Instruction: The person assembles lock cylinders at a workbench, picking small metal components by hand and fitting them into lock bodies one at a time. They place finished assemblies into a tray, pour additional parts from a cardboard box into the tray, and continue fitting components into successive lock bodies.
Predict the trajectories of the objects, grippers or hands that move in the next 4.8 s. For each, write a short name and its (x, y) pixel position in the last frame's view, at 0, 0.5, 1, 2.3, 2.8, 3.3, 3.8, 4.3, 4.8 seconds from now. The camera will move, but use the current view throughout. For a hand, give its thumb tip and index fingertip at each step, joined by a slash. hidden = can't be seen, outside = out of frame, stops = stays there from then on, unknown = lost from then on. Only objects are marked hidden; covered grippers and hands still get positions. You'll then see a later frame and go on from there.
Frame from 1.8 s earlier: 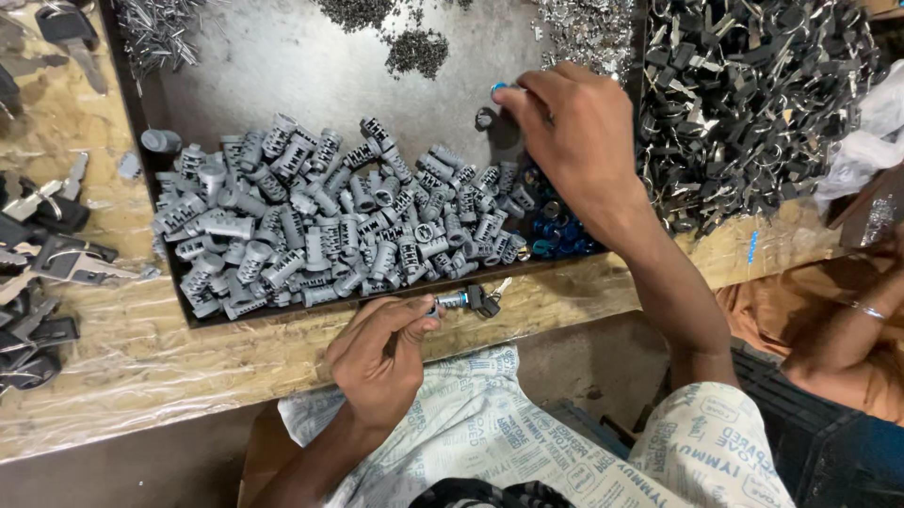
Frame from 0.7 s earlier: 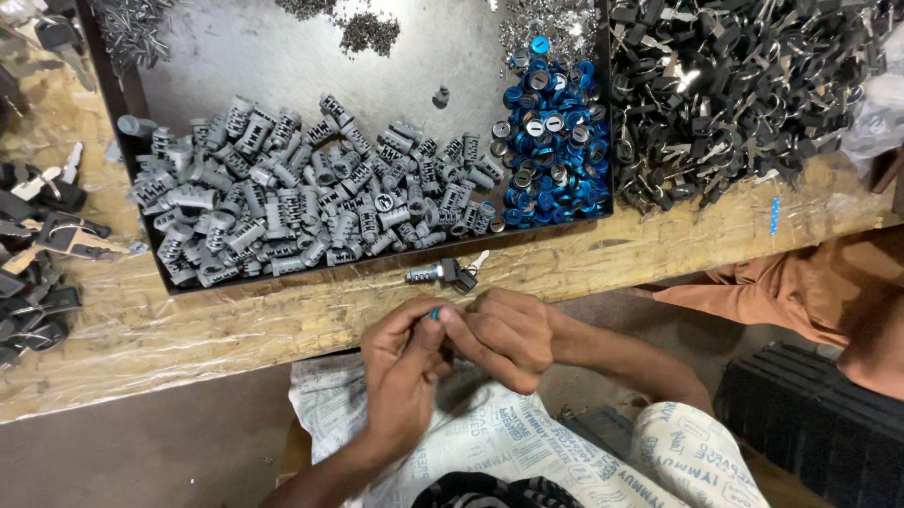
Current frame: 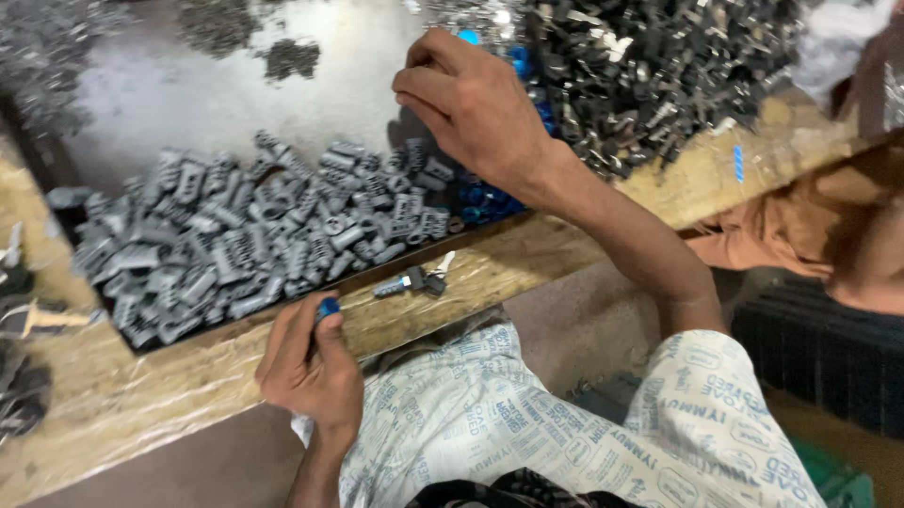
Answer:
grey lock cylinder: (326, 312) (300, 332) (335, 326) (386, 335) (418, 337) hidden hidden hidden hidden
small blue lock cap: (329, 306) (303, 326) (337, 319) (394, 330) (422, 334) hidden hidden hidden hidden
blue-capped lock cylinder with black keys: (411, 282) (411, 282) (411, 282) (420, 297) (420, 322) (498, 337) hidden hidden hidden
left hand: (326, 308)/(323, 293) (298, 340)/(310, 323) (332, 316)/(332, 300) (403, 334)/(399, 316) (414, 341)/(414, 327) (411, 378)/(415, 376) (475, 475)/(473, 441) (410, 401)/(404, 379) (173, 377)/(127, 387)

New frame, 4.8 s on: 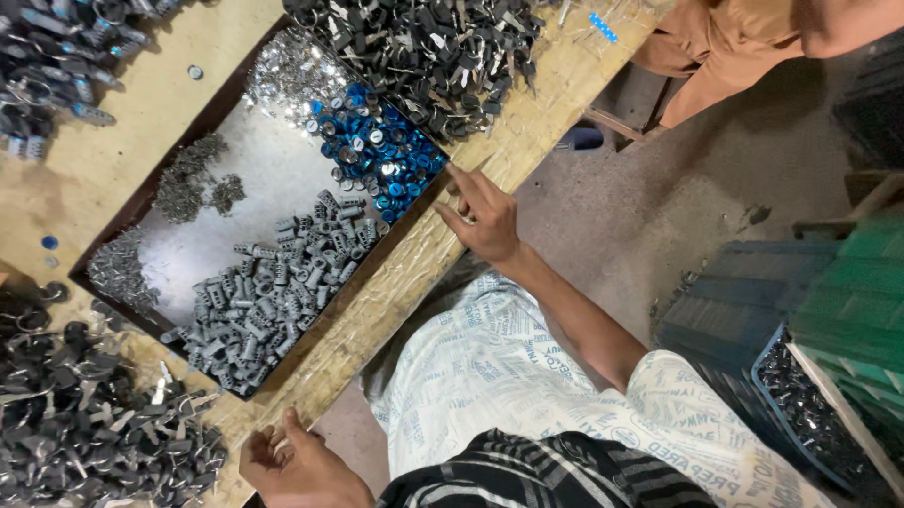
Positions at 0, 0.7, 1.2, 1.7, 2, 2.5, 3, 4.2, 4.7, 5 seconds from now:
metal tray of lock parts: (261, 207) (273, 212) (256, 219) (248, 219) (248, 222) (245, 230) (262, 238) (266, 228) stops
left hand: (292, 415)/(271, 432) (279, 389)/(240, 405) (267, 398)/(253, 409) (253, 390)/(249, 403) (247, 384)/(222, 393) (265, 391)/(231, 400) (283, 405)/(255, 423) (268, 383)/(256, 395) (264, 388)/(255, 397) (265, 393)/(254, 398)
right hand: (435, 202)/(448, 163) (438, 209)/(472, 146) (453, 212)/(458, 163) (435, 206)/(439, 155) (428, 196)/(427, 151) (431, 191)/(428, 148) (459, 108)/(461, 54) unknown

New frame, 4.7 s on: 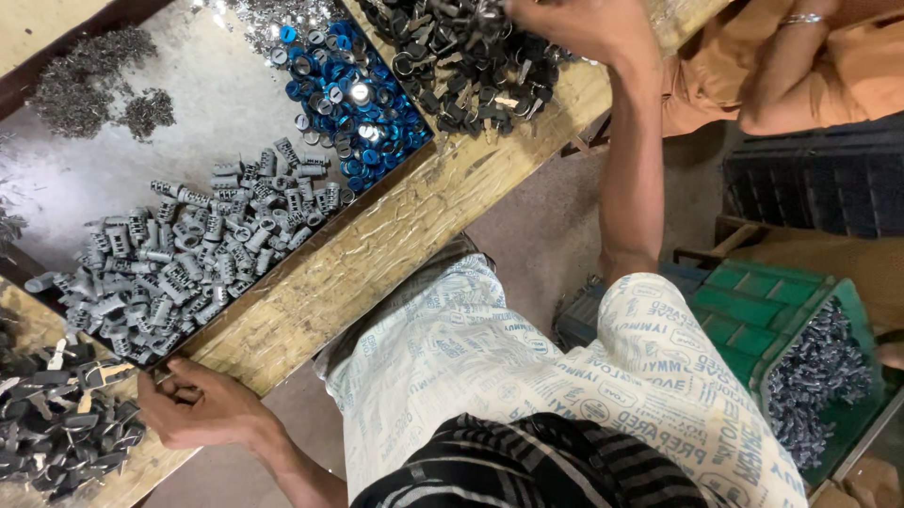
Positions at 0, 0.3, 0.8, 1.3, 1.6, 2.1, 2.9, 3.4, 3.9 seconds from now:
bunch of black-headed keys: hidden hidden (674, 29) (446, 178) (380, 272) (373, 280) (351, 260) (349, 247) (349, 247)
blue-capped lock cylinder with black keys: hidden hidden hidden hidden hidden hidden (584, 83) (464, 181) (445, 178)
left hand: (157, 353)/(140, 361) (157, 359)/(139, 362) (162, 370)/(147, 368) (364, 294)/(317, 263) (379, 282)/(365, 261) (368, 288)/(363, 289) (317, 281)/(304, 278) (290, 266)/(278, 260) (296, 275)/(294, 271)

